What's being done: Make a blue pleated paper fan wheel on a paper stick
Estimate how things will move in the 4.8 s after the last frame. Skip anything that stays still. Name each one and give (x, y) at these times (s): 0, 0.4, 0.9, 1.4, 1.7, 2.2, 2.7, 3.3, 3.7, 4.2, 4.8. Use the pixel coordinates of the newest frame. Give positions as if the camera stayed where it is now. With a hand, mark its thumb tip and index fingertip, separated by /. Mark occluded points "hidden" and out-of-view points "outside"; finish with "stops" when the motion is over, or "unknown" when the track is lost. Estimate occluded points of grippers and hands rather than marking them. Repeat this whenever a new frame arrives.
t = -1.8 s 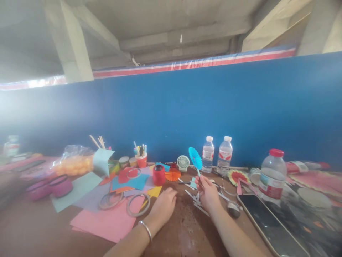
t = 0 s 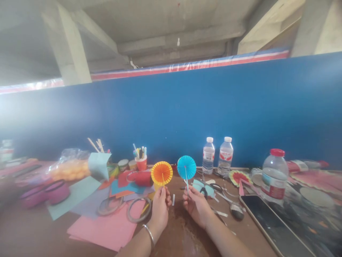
blue pleated paper fan on a stick: (186, 168) (189, 170) (186, 169) (188, 169) (190, 171) (188, 170) (182, 170) (179, 172) (182, 170) (187, 167) (210, 163)
right hand: (188, 190)/(188, 189) (189, 190)/(189, 191) (189, 189)/(190, 189) (189, 191)/(190, 184) (189, 191)/(188, 186) (191, 188)/(189, 185) (190, 187)/(188, 184) (192, 187)/(191, 186) (192, 186)/(191, 185) (192, 185)/(191, 186) (212, 172)/(212, 172)

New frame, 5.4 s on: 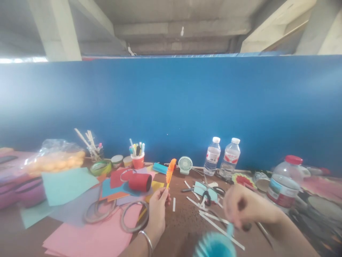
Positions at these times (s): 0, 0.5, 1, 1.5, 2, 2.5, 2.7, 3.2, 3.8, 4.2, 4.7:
blue pleated paper fan on a stick: (215, 246) (216, 241) (195, 166) (174, 178) (183, 180) (191, 179) (193, 181) (174, 169) (154, 157) (168, 150) (160, 164)
orange and yellow pleated paper fan on a stick: (170, 171) (165, 173) (164, 174) (162, 171) (183, 166) (183, 183) (180, 182) (191, 186) (146, 160) (164, 157) (161, 161)
left hand: (169, 190)/(169, 192) (171, 191)/(170, 190) (174, 193)/(172, 193) (180, 198)/(177, 196) (179, 199)/(176, 199) (181, 201)/(182, 203) (183, 204)/(185, 201) (183, 206)/(184, 207) (157, 178)/(155, 178) (152, 166)/(151, 166) (148, 162)/(148, 163)
right hand: (254, 205)/(252, 210) (244, 222)/(240, 224) (201, 187)/(204, 184) (186, 199)/(187, 199) (183, 203)/(182, 206) (185, 203)/(183, 208) (186, 203)/(185, 210) (185, 206)/(179, 206) (178, 212)/(173, 210) (179, 212)/(173, 213) (179, 215)/(171, 215)

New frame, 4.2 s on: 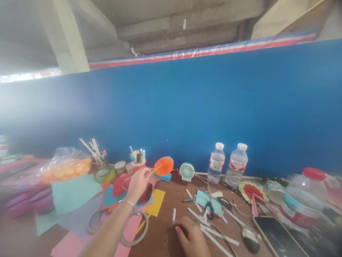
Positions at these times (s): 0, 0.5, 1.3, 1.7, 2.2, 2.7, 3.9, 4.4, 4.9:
blue pleated paper fan on a stick: (168, 159) (161, 172) (155, 173) stops
orange and yellow pleated paper fan on a stick: (164, 167) (162, 170) (163, 177) stops
red square paper sheet: (120, 185) (120, 185) (120, 185) (120, 185) (120, 185) (124, 182) (122, 186) (124, 183) (126, 181)
left hand: (151, 175)/(151, 176) (149, 169)/(149, 170) (146, 165)/(147, 165) unknown
right hand: (179, 227)/(172, 227) (179, 229)/(171, 228) (179, 230)/(171, 233) (179, 229)/(172, 234) (179, 229)/(173, 236) (179, 228)/(175, 235) stops

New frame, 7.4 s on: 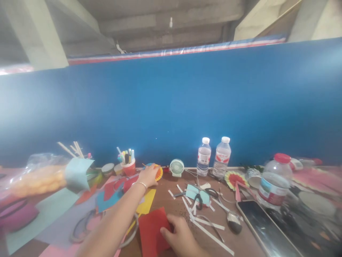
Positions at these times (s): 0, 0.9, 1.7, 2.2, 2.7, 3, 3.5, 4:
blue pleated paper fan on a stick: (148, 167) hidden (154, 156) (167, 209) (197, 211) (181, 196) (187, 199) (186, 201)
orange and yellow pleated paper fan on a stick: (157, 173) (154, 166) (144, 149) (153, 196) (155, 210) (179, 222) (177, 214) (161, 199)
red square paper sheet: (154, 231) (155, 230) (161, 224) (168, 247) stops
left hand: (156, 181)/(160, 167) (152, 186)/(155, 173) (146, 155)/(146, 158) (155, 202)/(159, 198) (151, 205)/(152, 187) (170, 209)/(175, 198) (172, 215)/(169, 210) (160, 204)/(156, 198)
right hand: (165, 231)/(163, 233) (165, 229)/(166, 233) (170, 220)/(165, 212) (178, 203)/(176, 201) (198, 191)/(197, 188) (186, 193)/(188, 196) (191, 192)/(191, 193) (197, 190)/(193, 189)

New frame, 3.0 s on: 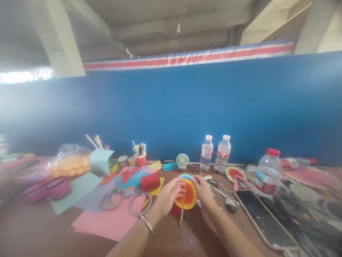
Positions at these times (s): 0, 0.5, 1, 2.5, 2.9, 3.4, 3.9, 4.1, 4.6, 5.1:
blue pleated paper fan on a stick: (187, 179) (192, 182) (191, 185) (188, 188) (186, 189) (188, 187) (185, 185) (176, 176) (168, 170) (176, 182)
orange and yellow pleated paper fan on a stick: (186, 194) (183, 192) (170, 181) (170, 178) (169, 176) (172, 176) (169, 175) (161, 171) (155, 168) (160, 172)
red cylindrical speaker: (150, 181) (150, 181) (150, 181) (150, 181) (150, 181) (150, 181) (150, 181) (150, 181) (143, 172) (148, 176)
red square paper sheet: (176, 210) (176, 210) (176, 210) (176, 210) (176, 210) (176, 210) (176, 210) (176, 210) (173, 202) (173, 204)
left hand: (178, 187)/(182, 180) (179, 194)/(176, 191) (170, 185)/(165, 182) (177, 193)/(173, 183) (174, 190)/(171, 181) (171, 185)/(172, 184) (174, 191)/(171, 181) (169, 184)/(164, 177) (164, 179)/(160, 174) (165, 185)/(161, 177)
right hand: (191, 178)/(192, 181) (195, 178)/(195, 180) (200, 177)/(196, 177) (197, 184)/(195, 184) (197, 185)/(195, 187) (198, 182)/(196, 184) (200, 179)/(198, 177) (192, 187)/(190, 190) (182, 208)/(177, 207) (180, 218)/(179, 199)

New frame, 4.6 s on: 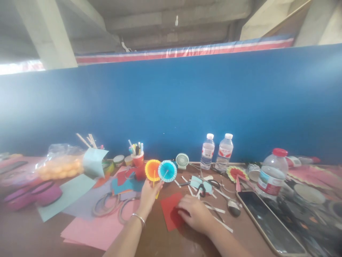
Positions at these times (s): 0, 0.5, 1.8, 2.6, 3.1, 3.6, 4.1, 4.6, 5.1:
blue pleated paper fan on a stick: (167, 171) (176, 184) stops
red square paper sheet: (174, 211) (174, 214) (131, 172) (127, 175) (115, 157) (154, 192) (181, 228) (177, 229) (175, 233)
left hand: (163, 181)/(158, 176) (163, 187)/(159, 179) (128, 171)/(128, 165) (122, 171)/(120, 167) (108, 157)/(108, 155) (147, 173)/(148, 173) (171, 204)/(170, 206) (171, 204)/(171, 206) (177, 212)/(178, 206)
right hand: (182, 213)/(177, 212) (180, 224)/(179, 203) (187, 202)/(185, 199) (187, 202)/(185, 199) (188, 201)/(184, 198) (199, 191)/(195, 190) (198, 191)/(192, 187) (190, 212)/(184, 200) (192, 214)/(186, 217)

